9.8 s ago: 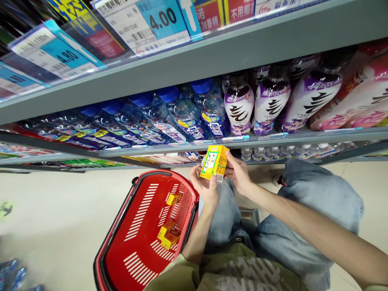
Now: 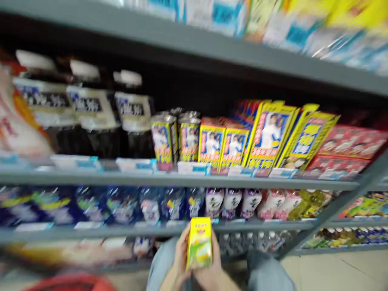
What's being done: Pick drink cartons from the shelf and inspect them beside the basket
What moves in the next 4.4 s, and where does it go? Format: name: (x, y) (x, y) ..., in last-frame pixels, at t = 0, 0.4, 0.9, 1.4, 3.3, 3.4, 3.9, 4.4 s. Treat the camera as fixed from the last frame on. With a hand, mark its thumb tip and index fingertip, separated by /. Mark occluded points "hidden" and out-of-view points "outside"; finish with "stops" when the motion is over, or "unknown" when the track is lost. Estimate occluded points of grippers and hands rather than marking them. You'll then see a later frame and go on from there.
yellow drink carton with blue back panel: (199, 242) (205, 251) (204, 253) (203, 254) (198, 263) (194, 261) (209, 249) (208, 237)
left hand: (196, 226)/(200, 237) (191, 233)/(192, 252) (188, 236)/(193, 247) (190, 233)/(193, 245) (187, 238)/(200, 237) (184, 238)/(201, 238) (209, 252)/(208, 233) (195, 235)/(196, 233)
right hand: (209, 229)/(195, 233) (209, 232)/(189, 245) (207, 234)/(191, 239) (208, 230)/(193, 235) (206, 233)/(194, 237) (203, 233)/(195, 237) (201, 272)/(205, 248) (215, 222)/(195, 236)

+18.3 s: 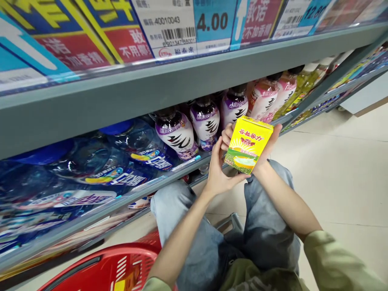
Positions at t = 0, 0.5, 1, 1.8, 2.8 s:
yellow drink carton with red back panel: (248, 145) (244, 148) (246, 152) (241, 151) (237, 152)
left hand: (251, 180)/(221, 139) (247, 182)/(225, 149) (226, 174)/(233, 159) (212, 157)/(233, 157) (228, 177)/(219, 162)

